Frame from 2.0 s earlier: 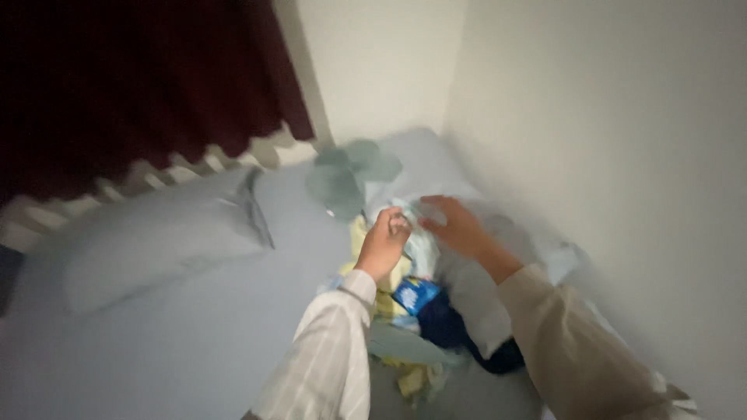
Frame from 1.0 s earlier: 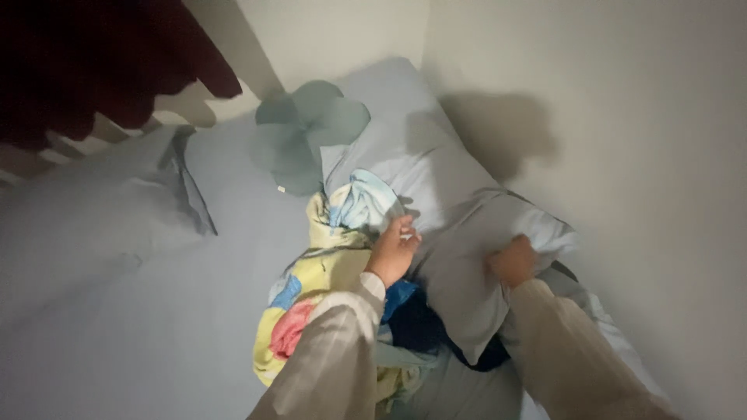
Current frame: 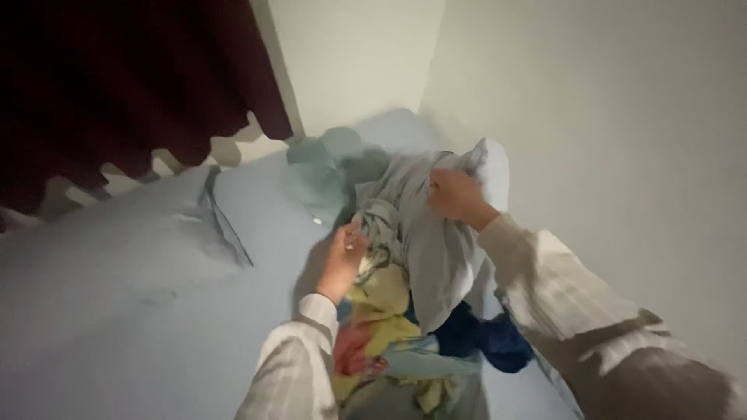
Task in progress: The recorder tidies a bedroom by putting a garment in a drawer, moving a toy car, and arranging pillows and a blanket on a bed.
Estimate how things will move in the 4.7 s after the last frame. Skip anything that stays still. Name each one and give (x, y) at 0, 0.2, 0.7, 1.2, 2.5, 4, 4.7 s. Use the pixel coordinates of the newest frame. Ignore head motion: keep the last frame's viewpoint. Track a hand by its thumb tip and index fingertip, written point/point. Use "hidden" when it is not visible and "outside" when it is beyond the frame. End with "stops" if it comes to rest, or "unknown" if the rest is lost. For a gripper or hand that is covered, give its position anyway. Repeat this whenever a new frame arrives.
light grey pillow: (441, 222) (422, 213) (362, 196) (277, 183) (258, 163) stops
green flower-shaped cushion: (330, 169) (330, 169) (330, 169) (330, 169) (330, 169) (388, 151) (354, 131)
left hand: (365, 240)/(357, 228) (340, 230)/(338, 217) (301, 224)/(288, 194) (260, 214)/(234, 204) (219, 167)/(220, 150) (241, 225)/(231, 187) (260, 225)/(268, 223)
right hand: (437, 195)/(442, 194) (409, 184)/(412, 180) (321, 136)/(322, 124) (246, 152)/(234, 143) (316, 132)/(313, 116) (380, 167)/(404, 166) (347, 137)/(368, 127)

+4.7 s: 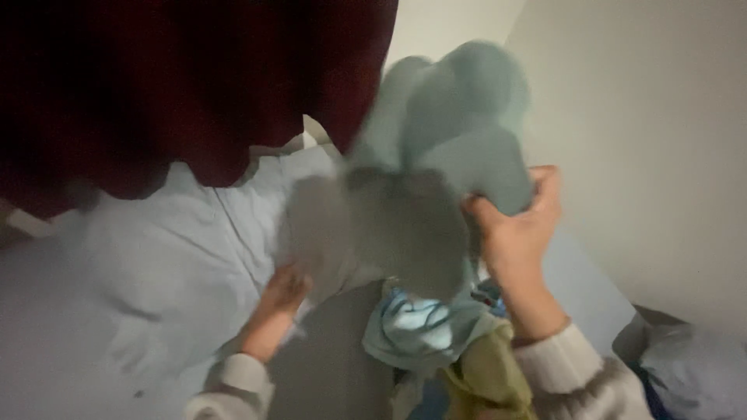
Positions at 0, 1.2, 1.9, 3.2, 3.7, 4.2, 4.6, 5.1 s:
light grey pillow: (315, 228) (405, 195) stops
green flower-shaped cushion: (432, 163) (424, 162) (406, 183) (286, 279) (232, 367) (253, 306) (228, 291) (156, 321)
left hand: (298, 283)/(302, 273) (358, 200)/(347, 193) (350, 227)/(322, 217) (239, 302)/(223, 285) (233, 334)/(220, 309) (227, 284)/(213, 268) (216, 297)/(180, 302) (223, 313)/(163, 288)
right hand: (470, 198)/(507, 185) (478, 200)/(475, 201) (460, 194)/(449, 209) (354, 194)/(350, 141) (316, 284)/(310, 201) (321, 269)/(350, 203) (287, 279)/(304, 217) (317, 260)/(332, 224)

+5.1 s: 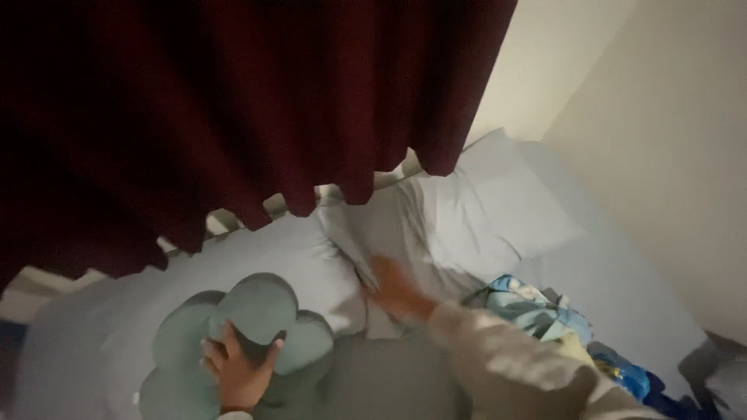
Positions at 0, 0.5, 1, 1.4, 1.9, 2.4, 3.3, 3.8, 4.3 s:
light grey pillow: (444, 233) (444, 233) (401, 238) (392, 234) (389, 236) (437, 290) (413, 287) (428, 277) (416, 277)
green flower-shaped cushion: (236, 350) (225, 356) (292, 383) stops
left hand: (277, 344)/(225, 321) (274, 347)/(224, 344) (379, 315)/(353, 277) (355, 326)/(346, 287) (326, 303)/(319, 291) (328, 295)/(319, 291) (343, 365)/(327, 359) (329, 326)/(319, 312) (371, 346)/(338, 311)
right hand: (362, 292)/(373, 257) (461, 245)/(472, 234) (476, 255)/(460, 214) (473, 266)/(451, 214) (458, 229)/(452, 220) (460, 213)/(463, 209) (491, 283)/(505, 265) (496, 261)/(506, 263) (475, 289)/(466, 243)

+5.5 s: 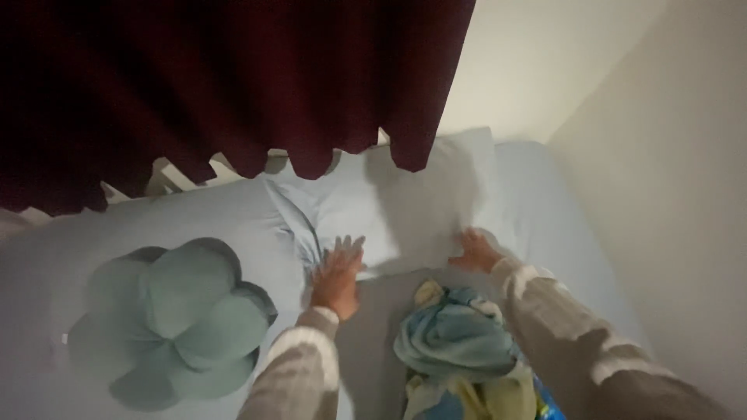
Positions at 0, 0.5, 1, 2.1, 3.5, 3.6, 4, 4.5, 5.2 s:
light grey pillow: (397, 210) outside stops
colorful cartoon-print blanket: (465, 362) (463, 339) (457, 378) hidden hidden hidden hidden hidden hidden
left hand: (356, 295)/(359, 251) (366, 287)/(361, 248) (349, 293)/(350, 256) (452, 308)/(424, 248) (389, 272)/(411, 246) (412, 239)/(426, 216) (449, 320)/(447, 300) (390, 329)/(384, 298) (316, 324)/(307, 306)
right hand: (446, 263)/(458, 231) (435, 291)/(441, 264) (458, 264)/(460, 244) (463, 303)/(454, 258) (452, 326)/(445, 313) (456, 334)/(451, 309) (459, 274)/(464, 265) (589, 264)/(593, 271) outside

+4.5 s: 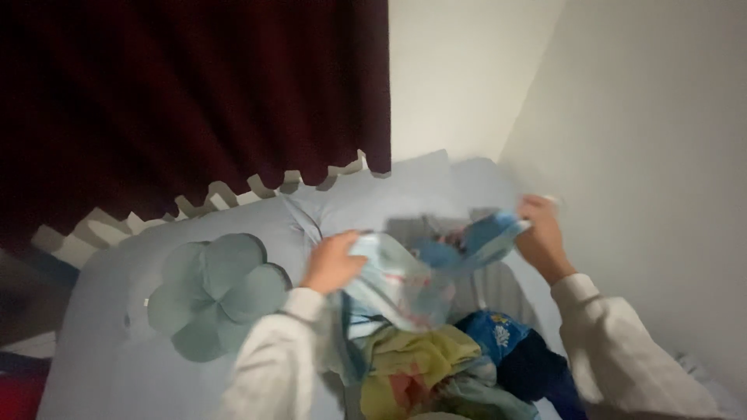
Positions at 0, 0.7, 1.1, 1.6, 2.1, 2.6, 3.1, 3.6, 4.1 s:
colorful cartoon-print blanket: (414, 321) (421, 305) (413, 319) (426, 304) (405, 317) (432, 301) (418, 329) (417, 332) (424, 331)
left hand: (366, 258)/(363, 243) (328, 291)/(322, 281) (337, 251)/(338, 237) (347, 296)/(347, 292) (382, 203)/(396, 206) (331, 298)/(321, 305) (387, 295)/(376, 286) (384, 261)/(378, 252) (402, 284)/(397, 238)
right hand: (505, 223)/(506, 226) (574, 152)/(568, 157) (473, 221)/(466, 198) (508, 188)/(503, 187) (428, 225)/(419, 192) (517, 200)/(521, 194) (455, 289)/(446, 271) (412, 256)/(406, 240) (410, 245)/(404, 235)

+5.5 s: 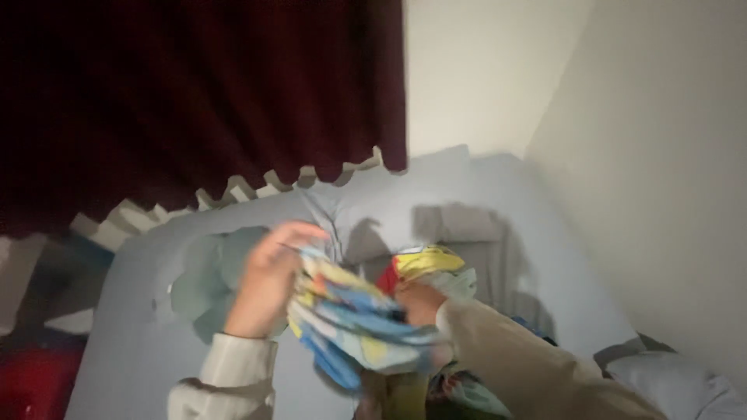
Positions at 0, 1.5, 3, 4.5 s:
colorful cartoon-print blanket: (379, 333) (377, 325) (402, 369) (382, 332)
left hand: (292, 259)/(314, 237) (264, 214)/(285, 210) (395, 314)/(391, 306) (212, 250)/(230, 249)
right hand: (406, 311)/(399, 300) (388, 316)/(392, 314) (408, 317)/(398, 300) (497, 318)/(494, 311)

